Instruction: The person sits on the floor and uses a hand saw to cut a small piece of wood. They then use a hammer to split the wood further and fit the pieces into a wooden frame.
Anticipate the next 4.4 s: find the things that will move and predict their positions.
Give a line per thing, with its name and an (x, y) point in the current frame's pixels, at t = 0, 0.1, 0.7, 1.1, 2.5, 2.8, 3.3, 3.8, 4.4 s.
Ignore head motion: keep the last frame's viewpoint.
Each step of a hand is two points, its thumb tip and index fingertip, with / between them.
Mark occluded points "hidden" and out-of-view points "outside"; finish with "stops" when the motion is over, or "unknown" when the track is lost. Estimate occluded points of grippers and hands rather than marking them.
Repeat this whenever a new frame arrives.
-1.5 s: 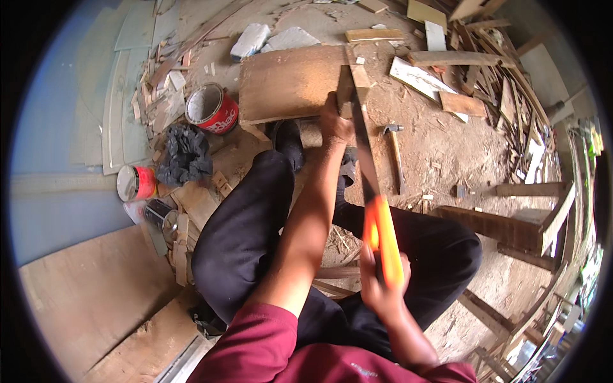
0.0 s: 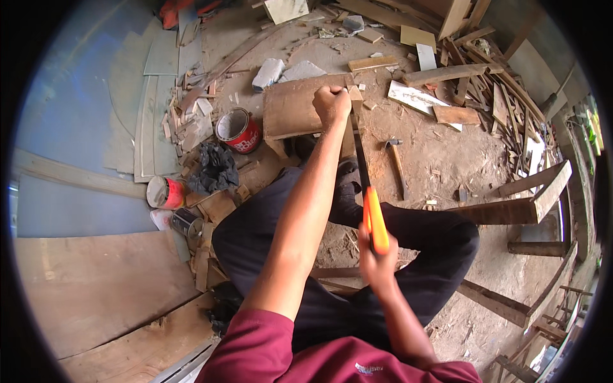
hand saw with orange handle: (366, 182) (370, 186) (371, 169) (368, 184) (354, 114) (357, 107) (356, 124) (366, 157) (354, 126)
right hand: (359, 212)/(361, 217) (365, 226)/(365, 230) (365, 212)/(365, 215) (363, 223)/(364, 230) (358, 162)/(359, 176) (362, 147)/(365, 154) (363, 164)/(361, 172) (362, 191)/(362, 196) (353, 165)/(354, 173)

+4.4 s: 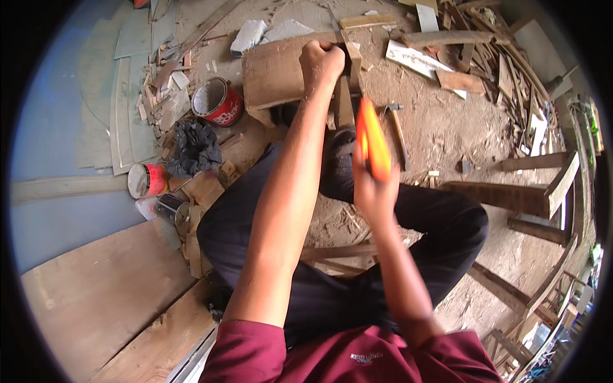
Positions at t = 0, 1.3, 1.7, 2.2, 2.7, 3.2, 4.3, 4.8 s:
hand saw with orange handle: (361, 101) (362, 46) (352, 42) (390, 149) (385, 154) (372, 103) (404, 124) (389, 107)
short wooden beam: (344, 86) (352, 91) (349, 72) (359, 77) (359, 76) (355, 76) (370, 75) (368, 74)
left hand: (337, 49)/(335, 51) (342, 49)/(343, 56) (370, 81)/(349, 68) (374, 78)/(353, 70) (368, 82)/(350, 69) (372, 84)/(355, 71) (384, 83)/(362, 71) (382, 80)/(361, 68)
right hand: (359, 148)/(360, 157) (363, 78)/(366, 91) (363, 80)/(366, 91) (389, 198)/(395, 174) (379, 205)/(380, 190) (372, 156)/(372, 151) (428, 179)/(429, 191) (410, 160)/(415, 177)

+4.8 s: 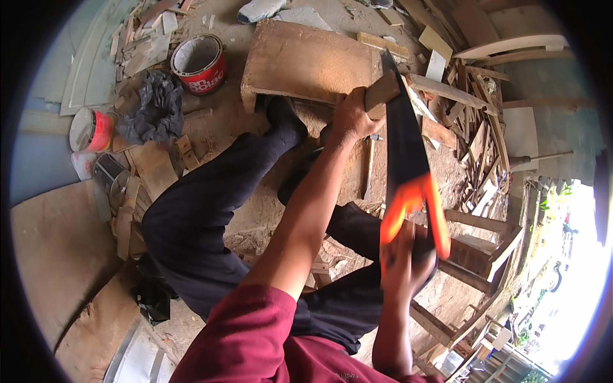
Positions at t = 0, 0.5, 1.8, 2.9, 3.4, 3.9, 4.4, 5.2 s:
hand saw with orange handle: (407, 163) (406, 142) (415, 155) (409, 152) (407, 196) (416, 206) (414, 81) (411, 74)
short wooden beam: (374, 101) (370, 99) (372, 100) (370, 97) (369, 99) (368, 97) (367, 85) (358, 121)
left hand: (384, 113)/(370, 94) (381, 112)/(367, 93) (380, 112)/(367, 95) (383, 113)/(368, 95) (384, 109)/(366, 93) (375, 109)/(361, 90) (385, 110)/(369, 92) (396, 65)/(391, 76)
right hand: (410, 220)/(408, 235) (411, 198)/(412, 210) (420, 202)/(422, 214) (407, 203)/(412, 187) (404, 237)/(411, 213) (408, 249)/(410, 230) (399, 110)/(393, 109) (404, 89)/(392, 100)

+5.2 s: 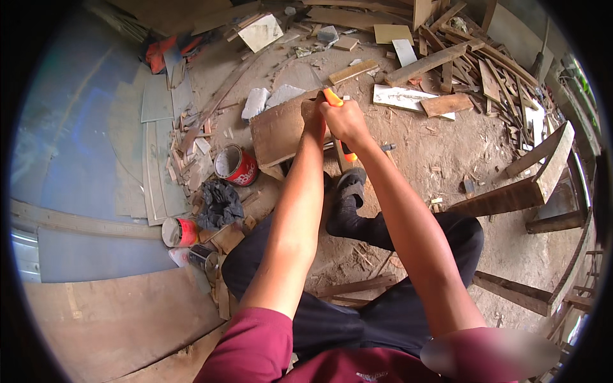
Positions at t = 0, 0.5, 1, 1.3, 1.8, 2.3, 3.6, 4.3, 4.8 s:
hand saw with orange handle: (326, 93) (375, 193) (351, 168) (336, 119) (376, 192) (318, 95) (333, 93) (346, 107) (348, 122)
short wooden beam: (338, 146) (346, 137) (338, 136) (344, 138) (346, 136) (337, 135) (348, 141) (352, 132) (344, 132)
left hand: (329, 91)/(337, 99) (326, 92)/(321, 101) (322, 91)/(317, 96) (324, 91)/(322, 99) (328, 90)/(325, 97) (323, 87)/(321, 93) (328, 90)/(327, 98) (340, 94)/(339, 99) (348, 143)/(332, 121)
right hand: (326, 107)/(335, 118) (383, 233)/(380, 231) (365, 202)/(368, 209) (352, 140)/(354, 147) (389, 219)/(394, 231) (324, 106)/(334, 119) (341, 118)/(344, 128) (360, 138)/(361, 147) (364, 154)/(372, 159)

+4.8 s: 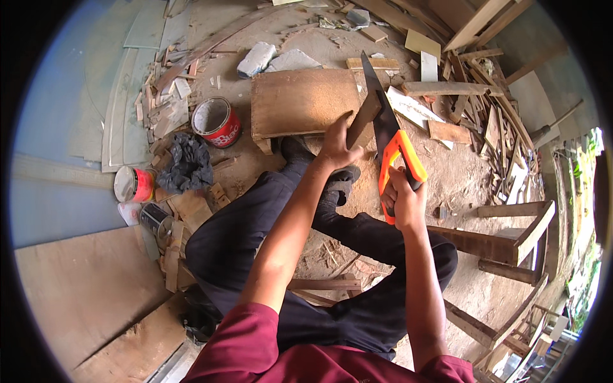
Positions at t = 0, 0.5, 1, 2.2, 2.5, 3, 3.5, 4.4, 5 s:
hand saw with orange handle: (387, 129) (369, 133) (390, 207) (406, 172) (379, 147) (366, 119) (367, 110) (381, 120) (369, 97)
left hand: (359, 141)/(350, 111) (365, 129)/(348, 117) (367, 129)/(349, 114) (376, 135)/(355, 118) (371, 129)/(350, 114) (371, 128)/(352, 114) (373, 128)/(353, 112) stops
right hand: (391, 170)/(398, 179) (377, 173)/(385, 183) (398, 263)/(400, 272) (426, 218)/(433, 243) (405, 188)/(413, 211) (400, 153)/(413, 177) (395, 139)/(406, 158) (413, 149)/(422, 168) (397, 124)/(406, 143)

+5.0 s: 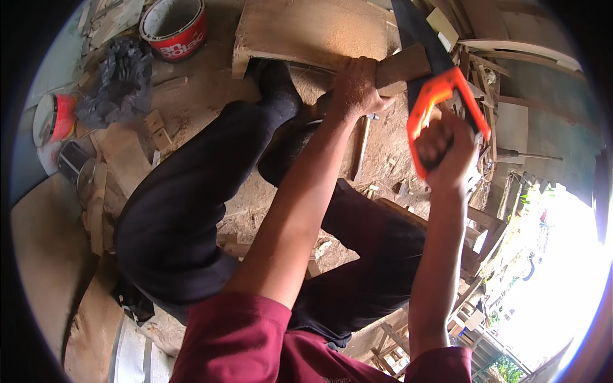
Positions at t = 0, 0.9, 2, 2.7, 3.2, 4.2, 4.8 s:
hand saw with orange handle: (431, 72) (428, 203) (396, 219) (388, 230) (380, 217) stops
short wooden beam: (383, 79) (380, 76) (346, 100) (252, 172) (232, 195) (248, 193) (256, 190)
left hand: (390, 93)/(375, 65) (387, 92)/(371, 65) (359, 124)/(344, 74) (268, 196)/(252, 167) (225, 206)/(226, 160) (221, 167)/(238, 162) (272, 181)/(248, 178)
right hand: (450, 120)/(453, 147) (429, 271)/(426, 288) (367, 251)/(361, 254) (364, 255)/(358, 262) (357, 247)/(353, 255) (364, 245)/(360, 249) (364, 245)/(360, 247)

